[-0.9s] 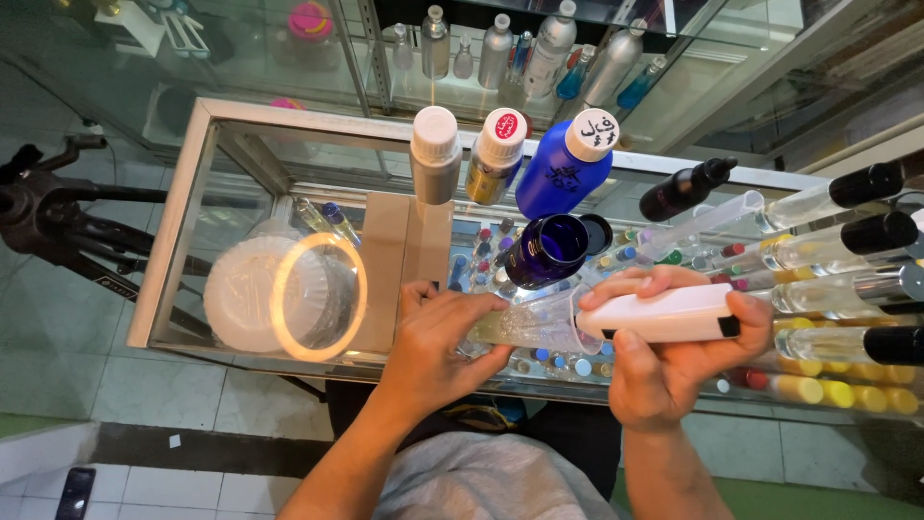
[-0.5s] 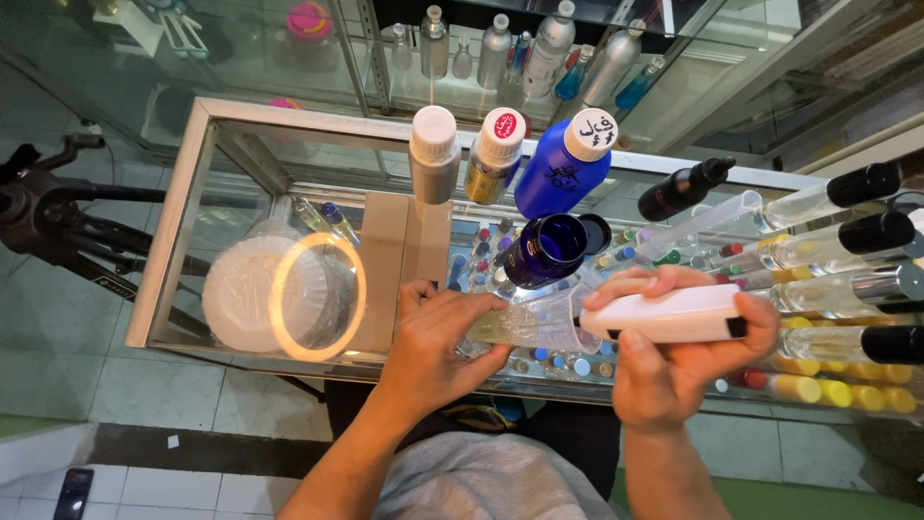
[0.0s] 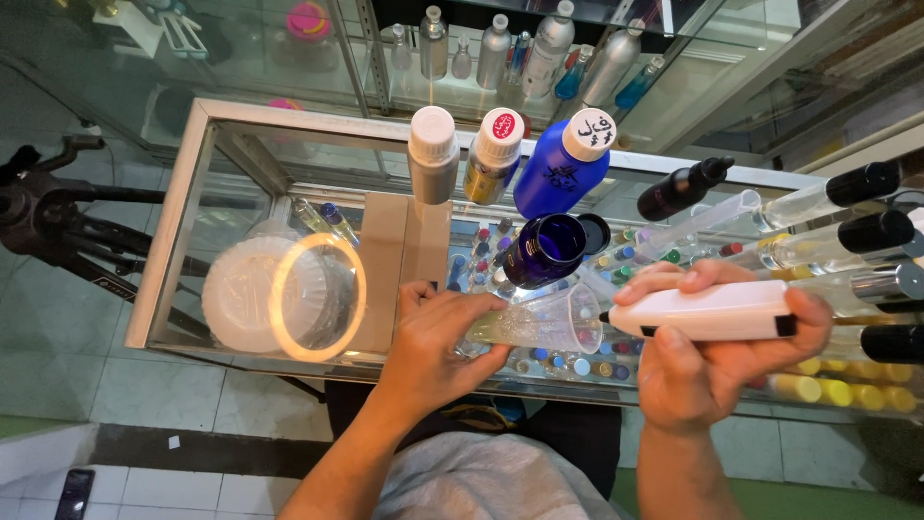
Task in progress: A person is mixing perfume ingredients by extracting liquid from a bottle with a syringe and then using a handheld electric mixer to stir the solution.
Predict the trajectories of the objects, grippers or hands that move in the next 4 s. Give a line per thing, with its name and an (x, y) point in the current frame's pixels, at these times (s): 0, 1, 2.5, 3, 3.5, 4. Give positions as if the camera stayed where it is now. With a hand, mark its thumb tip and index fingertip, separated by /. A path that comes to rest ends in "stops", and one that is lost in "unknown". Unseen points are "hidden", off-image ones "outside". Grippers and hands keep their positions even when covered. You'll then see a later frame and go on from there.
white handheld electric mixer: (700, 313) (724, 315) (690, 313) (652, 312) (688, 309) (748, 300)
right hand: (673, 321)/(779, 296) (695, 321)/(803, 300) (661, 323)/(763, 295) (625, 327)/(713, 296) (641, 316)/(762, 291) (703, 323)/(853, 278)

